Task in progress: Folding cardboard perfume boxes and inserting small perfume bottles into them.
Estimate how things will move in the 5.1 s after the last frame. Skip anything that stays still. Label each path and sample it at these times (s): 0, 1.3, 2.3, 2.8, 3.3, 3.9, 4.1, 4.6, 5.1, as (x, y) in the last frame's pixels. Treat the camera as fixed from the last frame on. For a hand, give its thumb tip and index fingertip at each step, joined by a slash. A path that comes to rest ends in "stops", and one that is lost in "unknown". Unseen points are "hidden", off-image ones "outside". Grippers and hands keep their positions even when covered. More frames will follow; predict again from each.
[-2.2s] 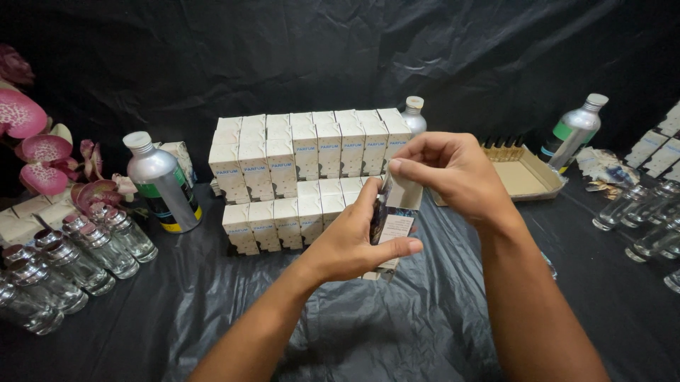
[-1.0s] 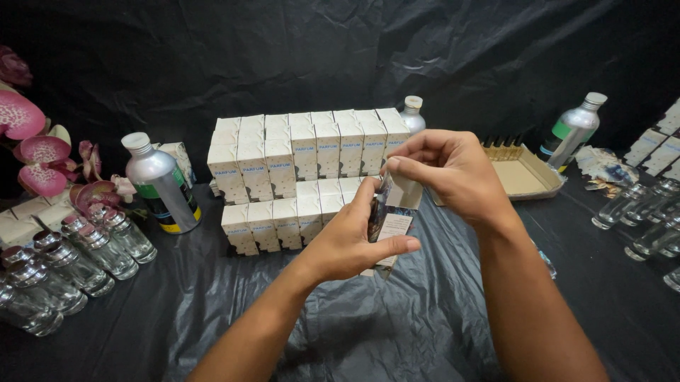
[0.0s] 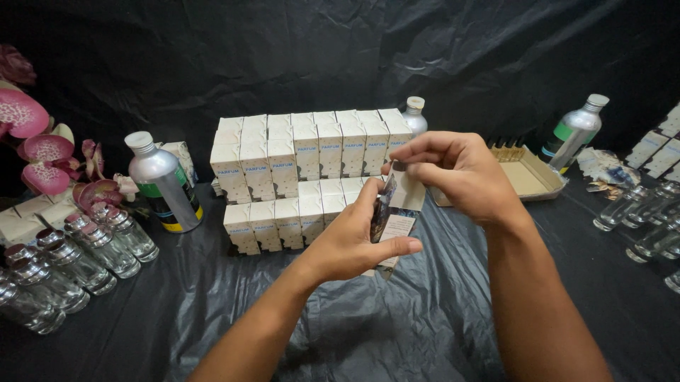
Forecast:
printed cardboard perfume box: (395, 222) (395, 224) (395, 222) (400, 218) (389, 203) (390, 210) (391, 214) (386, 212) (386, 214)
left hand: (419, 245)/(397, 196) (420, 247)/(398, 201) (417, 248)/(398, 201) (404, 243)/(401, 205) (393, 215)/(372, 149) (397, 215)/(394, 166) (400, 218)/(398, 177) (390, 211)/(376, 172) (390, 212)/(372, 166)
right hand: (402, 170)/(389, 152) (401, 174)/(387, 159) (405, 175)/(386, 155) (407, 170)/(401, 149) (421, 146)/(414, 146) (416, 171)/(405, 167) (424, 135)/(414, 117) (397, 173)/(390, 163) (398, 178)/(392, 171)

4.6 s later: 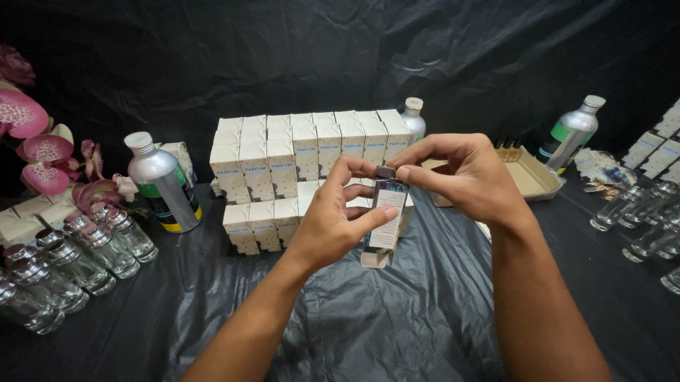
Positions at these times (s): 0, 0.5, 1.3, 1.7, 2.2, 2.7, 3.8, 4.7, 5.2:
printed cardboard perfume box: (387, 212) (386, 215) (373, 200) (377, 204) (395, 186) (422, 226) (440, 214) (380, 236) (347, 252)
small black-capped perfume bottle: hidden hidden (454, 154) (454, 154) (454, 154) (454, 154) (446, 159) (403, 132) (348, 226)
left hand: (391, 211)/(376, 173) (391, 213)/(373, 167) (373, 179)/(351, 167) (372, 200)/(351, 158) (392, 219)/(373, 178) (434, 244)/(420, 215) (447, 223)/(434, 194) (389, 250)/(376, 214) (356, 267)/(344, 234)
right hand: (398, 173)/(391, 163) (398, 178)/(393, 172) (388, 226)/(380, 163) (400, 208)/(394, 147) (415, 193)/(425, 122) (475, 133)/(478, 138) (452, 155)/(447, 146) (423, 122)/(421, 105) (358, 210)/(357, 203)

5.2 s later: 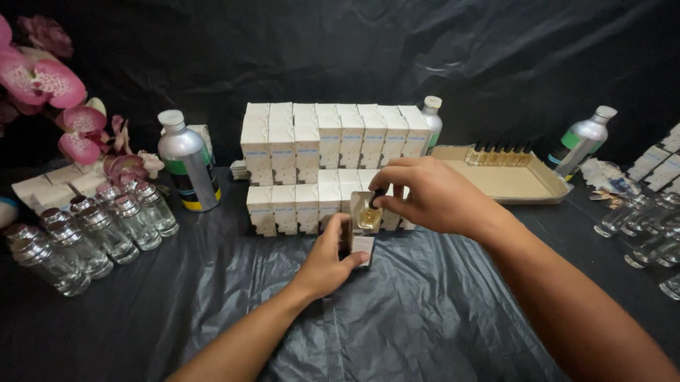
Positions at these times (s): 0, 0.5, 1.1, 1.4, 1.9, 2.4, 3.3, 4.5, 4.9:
left hand: (369, 256)/(359, 224) (370, 255)/(360, 228) (371, 255)/(362, 230) (369, 258)/(362, 224) (372, 249)/(353, 214) (373, 252)/(376, 225) (372, 255)/(379, 227) stops
right hand: (380, 199)/(379, 193) (364, 227)/(363, 223) (364, 234)/(360, 228) (360, 226)/(360, 222) (379, 242)/(375, 213) (387, 204)/(382, 215) (356, 203)/(349, 208) (357, 208)/(349, 207) (364, 209)/(354, 208)

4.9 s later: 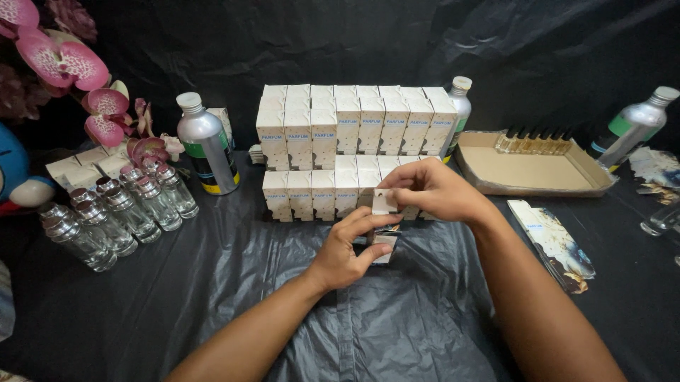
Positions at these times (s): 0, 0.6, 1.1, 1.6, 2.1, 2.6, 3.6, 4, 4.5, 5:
left hand: (393, 246)/(401, 218) (393, 245)/(399, 218) (393, 246)/(400, 219) (394, 247)/(400, 218) (393, 246)/(402, 218) (394, 245)/(401, 218) (396, 246)/(402, 218) (392, 238)/(394, 213) (387, 236)/(365, 214) (385, 238)/(362, 214)
right hand: (386, 195)/(375, 194) (381, 197)/(373, 195) (393, 195)/(377, 193) (389, 194)/(376, 193) (379, 193)/(374, 196) (377, 195)/(372, 197) (394, 192)/(376, 190) (388, 201)/(380, 190) (387, 217)/(384, 212) (384, 222)/(388, 216)

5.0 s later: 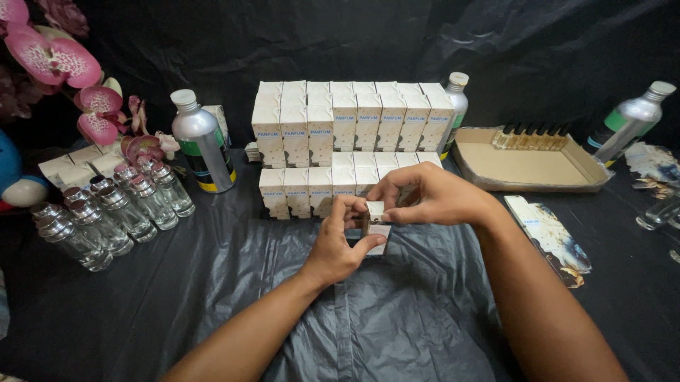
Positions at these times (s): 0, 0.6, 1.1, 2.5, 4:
printed cardboard perfume box: (376, 230) (378, 228) (377, 231) (353, 138) (346, 136)
left hand: (382, 236)/(359, 212) (390, 244)/(372, 214) (396, 255)/(379, 210) (325, 139)/(331, 115) (337, 127)/(335, 110)
right hand: (381, 220)/(384, 214) (390, 230)/(387, 215) (392, 231)/(385, 214) (363, 136)/(362, 115) (355, 141)/(345, 113)

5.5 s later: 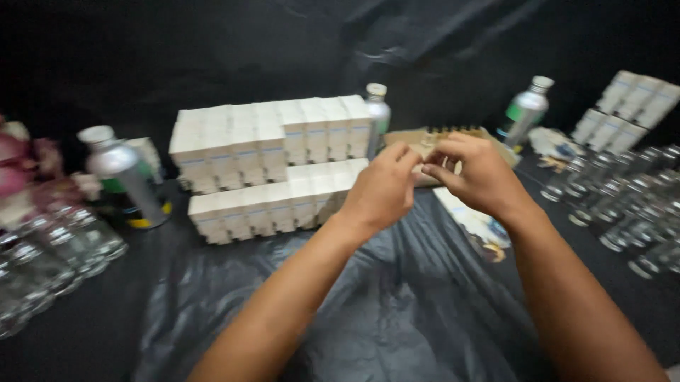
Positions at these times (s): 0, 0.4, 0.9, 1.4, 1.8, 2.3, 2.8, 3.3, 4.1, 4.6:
flat printed perfume box: (476, 222) (474, 223) (471, 219) (473, 199) (397, 173) (317, 174) (301, 181) (282, 170) stops
left hand: (414, 177)/(419, 166) (455, 222)/(461, 218) (445, 227)/(457, 222) (479, 186)/(445, 191) (419, 174)/(391, 160) (340, 179)/(328, 157) (316, 164)/(315, 166) (289, 148)/(298, 151) (299, 155)/(308, 156) (286, 151)/(299, 155)
right hand: (427, 168)/(431, 167) (467, 216)/(481, 211) (467, 225)/(483, 215) (475, 197)/(484, 189) (401, 218)/(398, 149) (324, 197)/(323, 128) (327, 153)/(330, 161) (315, 205)/(320, 206) (320, 188)/(325, 184) (318, 201)/(322, 185)

